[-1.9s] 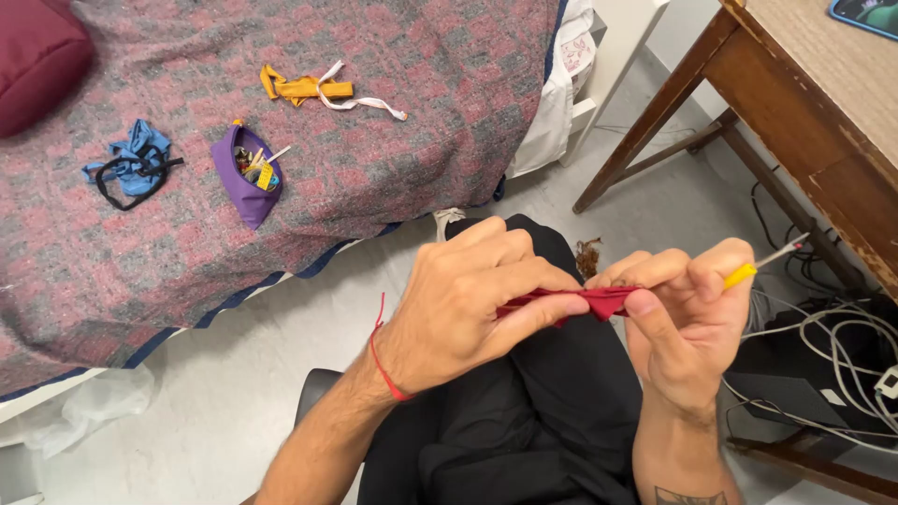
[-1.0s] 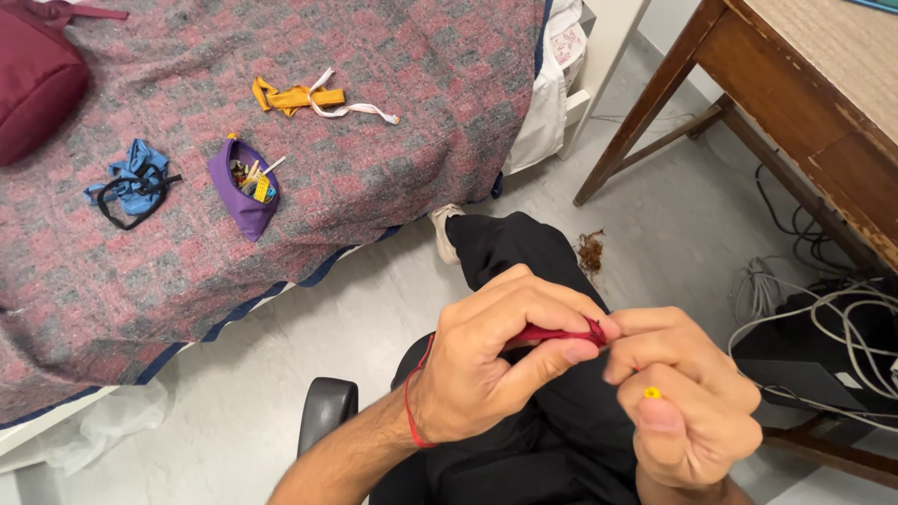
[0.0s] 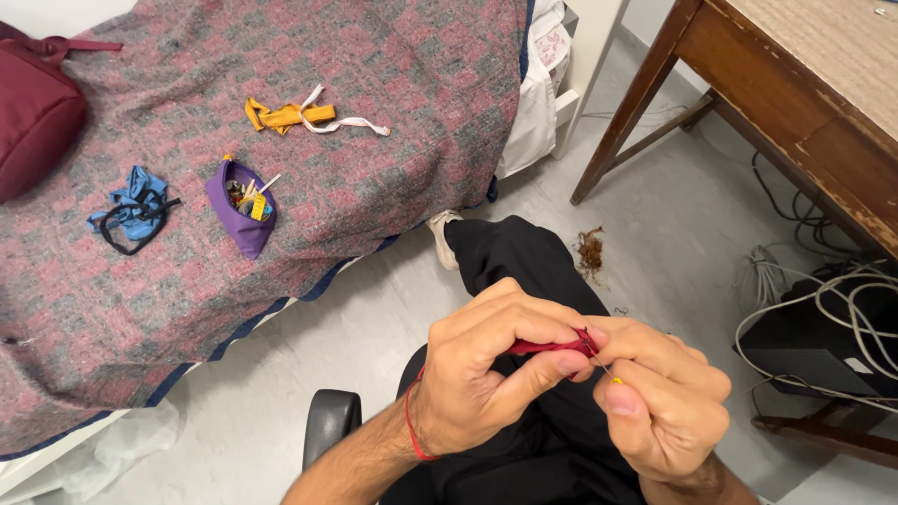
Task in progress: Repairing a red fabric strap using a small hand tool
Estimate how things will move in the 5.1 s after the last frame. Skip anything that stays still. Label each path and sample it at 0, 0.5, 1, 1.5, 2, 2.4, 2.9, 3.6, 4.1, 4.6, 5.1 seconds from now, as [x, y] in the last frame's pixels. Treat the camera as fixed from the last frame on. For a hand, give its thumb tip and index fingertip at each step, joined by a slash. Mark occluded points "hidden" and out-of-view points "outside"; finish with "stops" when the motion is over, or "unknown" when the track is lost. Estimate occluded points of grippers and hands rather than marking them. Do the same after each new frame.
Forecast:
red fabric strap: [564, 346] [564, 344] [588, 354] [587, 338] [589, 332] [589, 342] [570, 353] [589, 365] [579, 366] [582, 369] [596, 378]
yellow-handled seam ripper: [617, 380] [603, 377] [606, 367] [708, 306] [771, 309] [756, 303] [637, 388] [620, 390] [629, 400] [624, 399] [618, 382]
left hand: [585, 362]/[578, 345] [569, 347]/[576, 341] [583, 370]/[597, 354] [580, 346]/[587, 337] [572, 339]/[576, 335] [594, 358]/[593, 344] [584, 363]/[572, 354] [596, 376]/[593, 365] [582, 376]/[579, 364] [589, 378]/[589, 368] [586, 377]/[600, 377]
right hand: [615, 381]/[604, 392] [611, 381]/[588, 394] [619, 371]/[584, 385] [666, 340]/[671, 342] [631, 327]/[714, 331] [625, 324]/[698, 330] [648, 390]/[612, 403] [626, 397]/[602, 397] [645, 408]/[617, 424] [632, 403]/[619, 416] [634, 389]/[591, 394]

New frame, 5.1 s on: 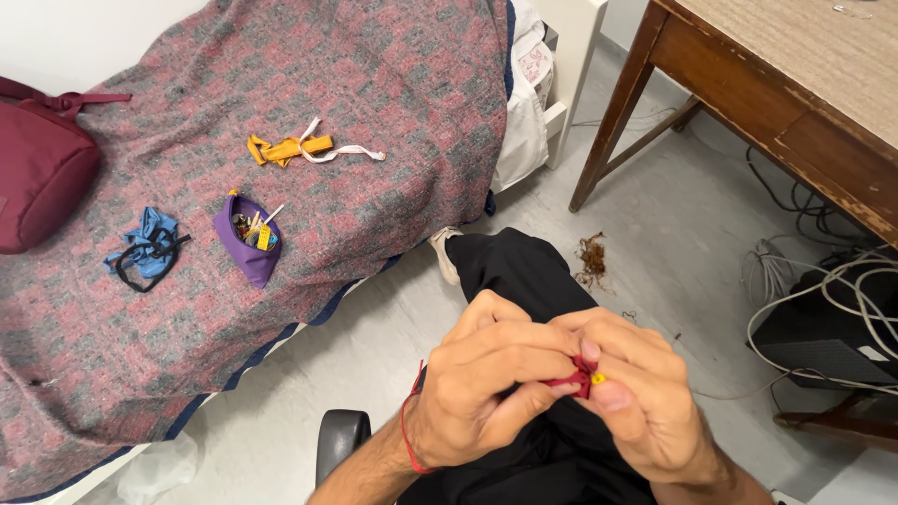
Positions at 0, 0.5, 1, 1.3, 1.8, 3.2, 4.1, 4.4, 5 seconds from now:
red fabric strap: [575, 376] [554, 362] [557, 352] [555, 358] [555, 371] [557, 367] [581, 378] [577, 369] [548, 332]
yellow-handled seam ripper: [598, 379] [687, 307] [711, 326] [680, 312] [599, 405] [599, 399] [596, 388] [605, 369] [701, 295]
left hand: [565, 375]/[578, 375] [549, 365]/[555, 359] [577, 369]/[569, 351] [568, 367]/[560, 365] [566, 372]/[552, 373] [562, 370]/[557, 368] [572, 379]/[579, 375] [561, 380]/[567, 367] [579, 356]/[577, 340]
right hand: [608, 383]/[577, 393] [586, 352]/[657, 343] [599, 346]/[669, 348] [592, 351]/[658, 343] [596, 411]/[584, 406] [601, 404]/[590, 414] [597, 392]/[590, 404] [612, 380]/[572, 389] [591, 341]/[664, 327]

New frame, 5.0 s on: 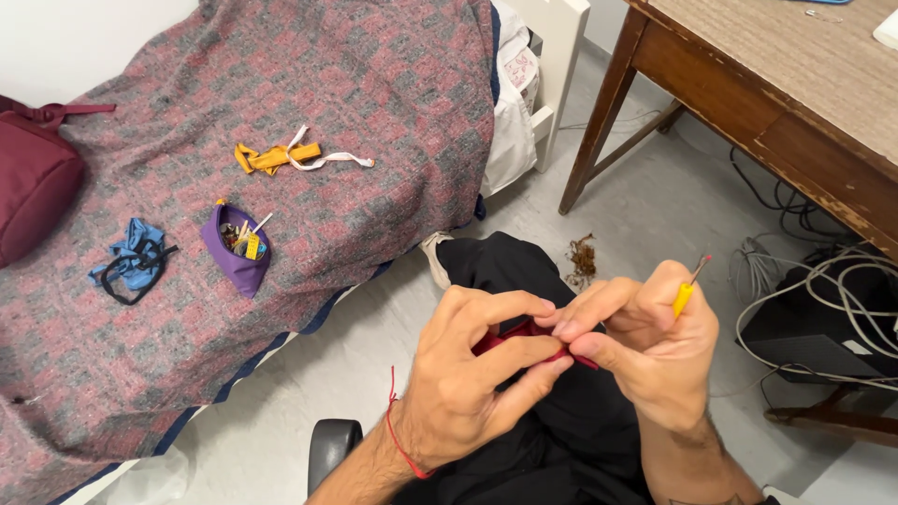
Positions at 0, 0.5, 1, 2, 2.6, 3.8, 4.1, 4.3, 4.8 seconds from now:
red fabric strap: [536, 334] [556, 335] [565, 361] [538, 369] [547, 373] [549, 373] [535, 357] [537, 355] [524, 359]
yellow-handled seam ripper: [685, 293] [702, 282] [677, 276] [584, 395] [585, 389] [665, 292] [681, 286] [684, 288] [620, 355]
left hand: [567, 357]/[565, 341] [539, 348]/[537, 342] [565, 381]/[570, 368] [546, 377]/[545, 369] [560, 388]/[558, 377] [541, 369]/[549, 365] [515, 347]/[517, 361] [551, 359]/[552, 349] [534, 362]/[535, 362]
right hand: [579, 341]/[650, 326] [598, 338]/[681, 315] [591, 347]/[656, 311] [581, 394]/[581, 416] [591, 396]/[577, 413] [571, 364]/[642, 333] [577, 350]/[651, 328] [581, 355]/[652, 327] [619, 377]/[598, 381]

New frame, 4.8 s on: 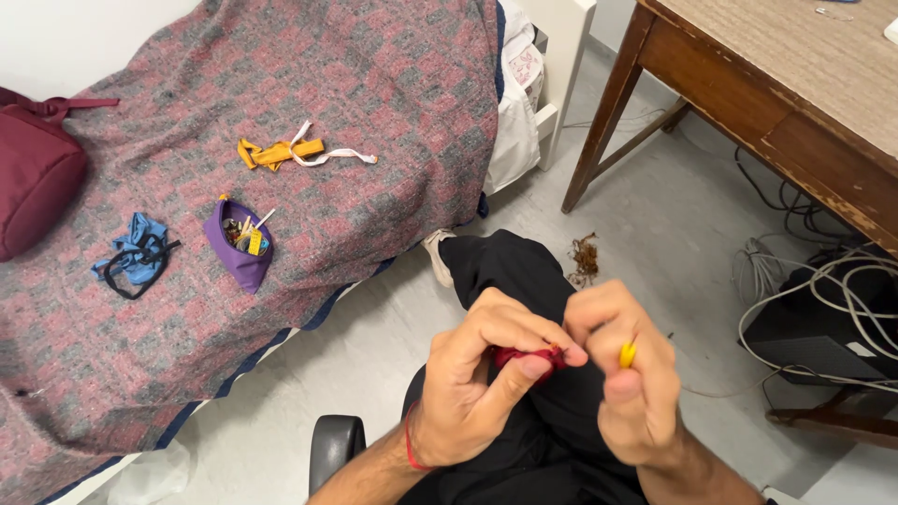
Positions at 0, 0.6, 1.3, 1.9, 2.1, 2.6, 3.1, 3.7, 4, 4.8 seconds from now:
red fabric strap: [530, 356] [530, 363] [571, 377] [548, 354] [546, 354] [551, 342] [563, 351] [538, 345] [542, 353] [543, 358]
yellow-handled seam ripper: [627, 353] [587, 401] [591, 377] [665, 286] [660, 311] [704, 287] [687, 284] [608, 318] [594, 397] [584, 391]
left hand: [540, 360]/[541, 359] [539, 366]/[537, 363] [558, 382]/[574, 373] [540, 354]/[550, 347] [547, 356]/[557, 349] [531, 345]/[533, 341] [562, 365]/[555, 351] [546, 350]/[542, 352] [553, 361]/[543, 361] [547, 365]/[542, 363]
right hand: [627, 375]/[604, 380] [575, 402]/[572, 409] [592, 388]/[558, 390] [653, 311]/[637, 329] [572, 367]/[635, 345] [602, 340]/[668, 325] [607, 325]/[655, 326] [564, 327]/[599, 341] [594, 395]/[586, 404] [587, 394]/[577, 403]

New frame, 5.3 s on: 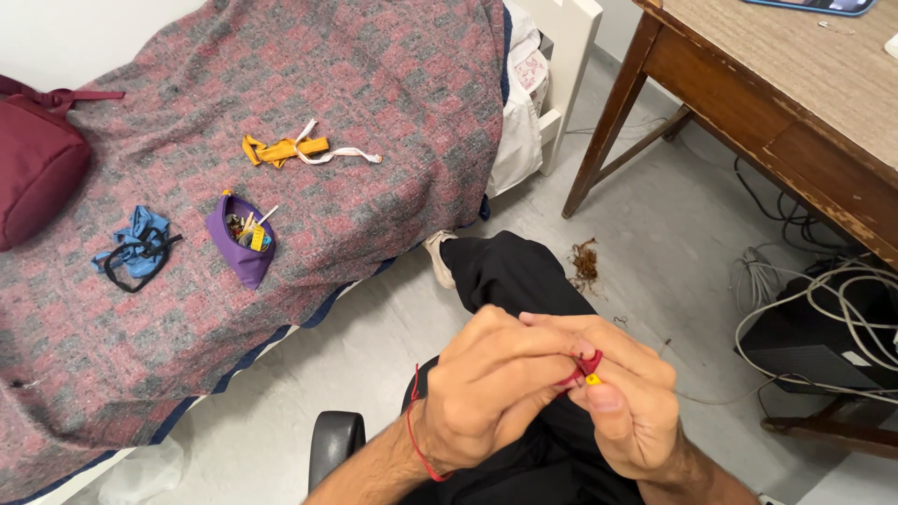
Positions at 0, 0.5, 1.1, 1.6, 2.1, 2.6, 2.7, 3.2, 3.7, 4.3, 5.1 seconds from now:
red fabric strap: [581, 366] [566, 339] [565, 323] [544, 343] [542, 349] [577, 370] [577, 373] [558, 359] [548, 348] [547, 354] [574, 371]
yellow-handled seam ripper: [592, 379] [656, 338] [707, 284] [656, 328] [594, 383] [592, 373] [595, 376] [664, 316] [706, 320] [605, 404] [606, 406]
left hand: [570, 372]/[577, 366] [566, 357]/[567, 350] [554, 344]/[555, 337] [564, 353]/[558, 344] [555, 359]/[551, 350] [568, 376]/[582, 364] [566, 380]/[579, 368] [557, 367]/[562, 358] [565, 366]/[553, 346] [552, 366]/[554, 361] [572, 385]/[573, 373]
right hand: [598, 381]/[556, 384] [629, 358]/[624, 370] [606, 317]/[674, 320] [652, 353]/[620, 355] [592, 380]/[583, 399] [595, 378]/[578, 389] [602, 385]/[576, 390] [590, 361]/[637, 345] [602, 334]/[664, 343] [604, 409]/[594, 418] [585, 389]/[595, 402]

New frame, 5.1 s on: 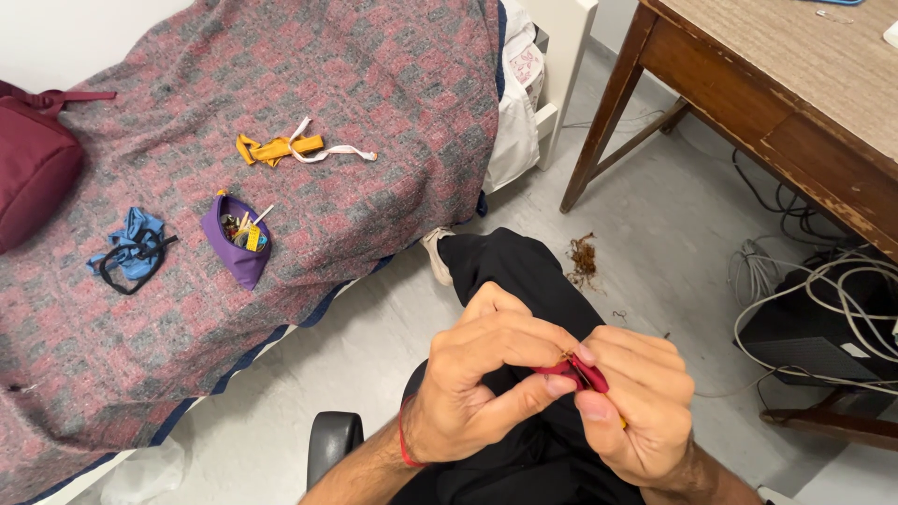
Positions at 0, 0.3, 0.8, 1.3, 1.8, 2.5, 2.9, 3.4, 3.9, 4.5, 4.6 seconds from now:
red fabric strap: [572, 370] [587, 373] [552, 366] [535, 362] [552, 338] [552, 357] [559, 357] [566, 363] [572, 368] [572, 337] [569, 335]
yellow-handled seam ripper: [606, 405] [597, 383] [650, 325] [626, 298] [695, 334] [661, 260] [687, 334] [592, 398] [628, 423] [600, 385] [605, 386]
left hand: [571, 384]/[571, 372] [556, 397]/[576, 380] [550, 374]/[551, 365] [547, 371]/[541, 365] [545, 342]/[542, 321] [560, 386]/[557, 382] [558, 375]/[553, 376] [550, 386]/[547, 383] [555, 400]/[555, 398] [570, 429]/[580, 423] [571, 426]/[566, 416]
right hand: [584, 389]/[594, 401] [598, 392]/[594, 402] [634, 348]/[629, 355] [566, 376]/[616, 330] [561, 349]/[661, 354] [580, 314]/[642, 294] [676, 361]/[655, 358] [595, 403]/[578, 412] [593, 396]/[585, 409] [603, 395]/[595, 407] [619, 400]/[604, 414]

